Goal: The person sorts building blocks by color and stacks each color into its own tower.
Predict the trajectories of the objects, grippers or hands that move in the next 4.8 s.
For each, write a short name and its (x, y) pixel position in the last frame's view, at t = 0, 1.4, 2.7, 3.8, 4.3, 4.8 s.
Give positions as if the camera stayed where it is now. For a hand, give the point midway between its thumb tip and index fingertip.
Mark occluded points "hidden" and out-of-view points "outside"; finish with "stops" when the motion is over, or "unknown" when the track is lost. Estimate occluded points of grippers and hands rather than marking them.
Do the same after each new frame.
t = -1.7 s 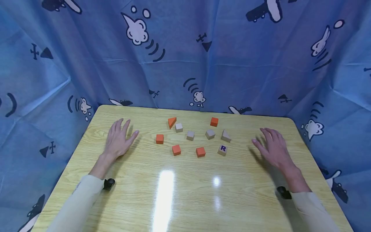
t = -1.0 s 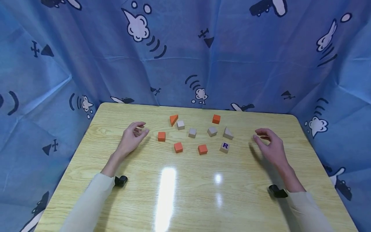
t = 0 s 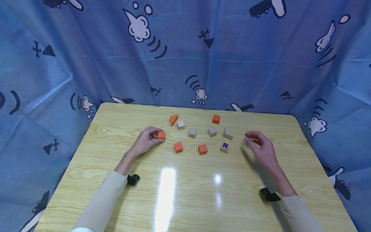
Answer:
orange cube: (161, 135) (152, 148) (143, 154) (144, 159) stops
orange cube: (203, 149) (203, 149) (203, 149) (202, 151) (192, 155) (181, 159)
left hand: (170, 135) (162, 148) (152, 155) (152, 160) stops
right hand: (252, 136) (241, 140) (218, 143) (205, 150) (197, 155) (188, 159)

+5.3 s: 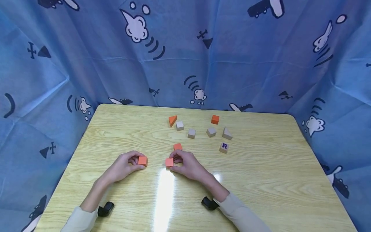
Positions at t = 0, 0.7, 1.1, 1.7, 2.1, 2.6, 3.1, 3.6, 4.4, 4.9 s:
orange cube: (169, 163) (157, 162) (153, 161) stops
orange cube: (177, 147) (177, 147) (177, 147) (177, 147) (177, 147) (175, 149) (160, 152) (149, 155) (143, 158) (143, 158)
right hand: (176, 164) (163, 163) (159, 162) (165, 155) (177, 148) (179, 150) (165, 153) (154, 156) (148, 160) (147, 160)

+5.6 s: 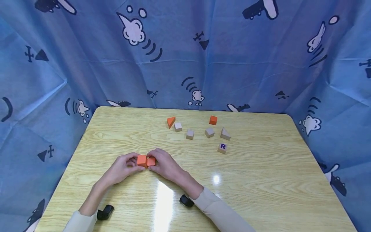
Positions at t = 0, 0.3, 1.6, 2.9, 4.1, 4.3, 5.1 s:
orange cube: (213, 121) (213, 121) (213, 121) (213, 121) (211, 119) (210, 118) (201, 125)
right hand: (154, 162) (153, 162) (183, 138) (210, 116) (215, 118) (214, 118) (207, 125)

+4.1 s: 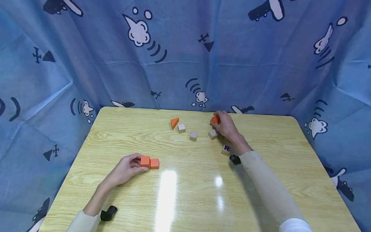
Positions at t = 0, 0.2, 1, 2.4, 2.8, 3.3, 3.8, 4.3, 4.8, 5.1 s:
orange cube: (214, 121) (213, 120) (205, 126) (170, 150) (160, 156) (154, 160) stops
right hand: (219, 119) (218, 119) (211, 127) (177, 151) (168, 157) (161, 161) (160, 160) (166, 140) (170, 125) (174, 121)

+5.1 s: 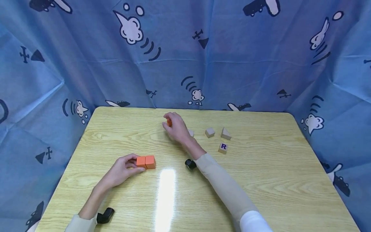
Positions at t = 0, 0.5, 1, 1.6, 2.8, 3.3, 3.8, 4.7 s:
orange triangular block: (169, 122) (169, 121) (168, 121) (164, 121) (161, 133) (154, 141) (149, 150) (146, 160)
right hand: (170, 120) (174, 120) (173, 121) (167, 121) (163, 134) (159, 140) (154, 150) (149, 160)

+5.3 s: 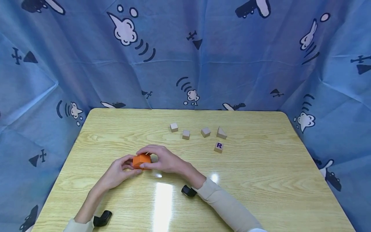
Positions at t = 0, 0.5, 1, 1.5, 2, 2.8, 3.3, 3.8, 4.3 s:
wooden cube with letter R: (219, 147) (219, 147) (219, 147) (219, 147) (219, 147) (219, 147) (219, 147) (218, 149) (212, 153)
left hand: (147, 164) (146, 160) (146, 156) (159, 159) (172, 161) (188, 167) (190, 166) (191, 164) (195, 160)
right hand: (146, 160) (153, 155) (163, 153) (178, 152) (192, 149) (217, 144) (226, 144) (223, 148) (217, 153)

